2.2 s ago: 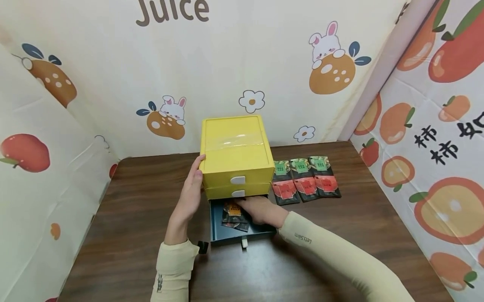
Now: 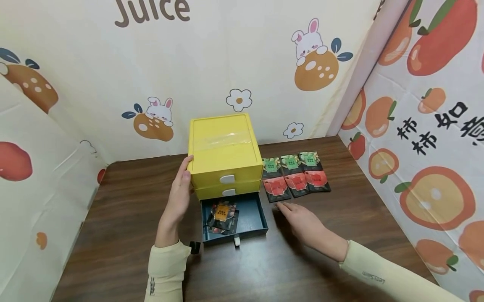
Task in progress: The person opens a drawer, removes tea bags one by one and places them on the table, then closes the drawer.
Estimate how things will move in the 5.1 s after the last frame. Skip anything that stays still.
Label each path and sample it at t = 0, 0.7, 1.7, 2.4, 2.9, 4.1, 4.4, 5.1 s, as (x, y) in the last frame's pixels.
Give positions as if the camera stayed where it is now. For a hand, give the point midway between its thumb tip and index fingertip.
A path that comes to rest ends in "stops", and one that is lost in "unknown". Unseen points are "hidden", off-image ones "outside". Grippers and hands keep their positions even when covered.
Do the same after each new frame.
orange-labeled black tea bag: (222, 215) (222, 215) (222, 215) (222, 215) (219, 214) (221, 225) (241, 225) (299, 215)
right hand: (284, 214) (277, 222) (274, 220) (261, 219) (216, 223) (221, 220) (236, 228) (297, 219)

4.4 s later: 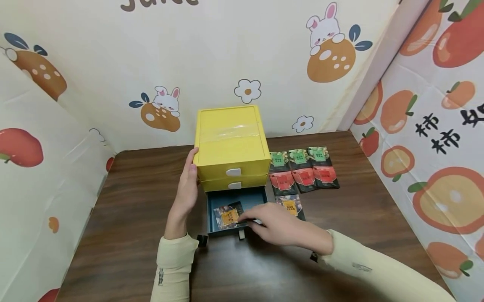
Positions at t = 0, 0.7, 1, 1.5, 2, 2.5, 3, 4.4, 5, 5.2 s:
orange-labeled black tea bag: (248, 221) (308, 213) (311, 202) (310, 199) (314, 205) (313, 205) hidden (314, 199) stops
right hand: (243, 224) (306, 217) (315, 205) (312, 206) (307, 213) (310, 213) (299, 212) (239, 220) (236, 223) (232, 222)

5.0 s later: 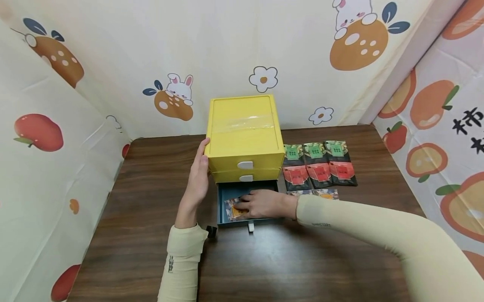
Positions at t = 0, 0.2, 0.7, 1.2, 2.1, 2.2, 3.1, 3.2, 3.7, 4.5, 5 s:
orange-labeled black tea bag: (237, 208) (239, 208) (239, 205) (251, 208) (313, 189) (319, 187) (349, 192) (350, 190) (353, 196) stops
right hand: (246, 217) (242, 215) (242, 213) (251, 213) (320, 202) (329, 199) (358, 198) (356, 198) (351, 205) (348, 204) (351, 200)

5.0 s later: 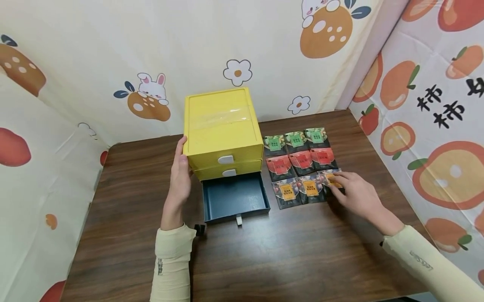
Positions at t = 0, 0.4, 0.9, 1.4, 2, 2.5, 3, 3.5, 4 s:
dark blue drawer: (236, 197) (236, 197) (236, 197) (236, 197) (236, 197) (235, 194) (232, 186) (231, 181) (231, 180)
right hand: (331, 185) (309, 189) (265, 214) (240, 236) (240, 231) (240, 223) (236, 206) (234, 193) (233, 191)

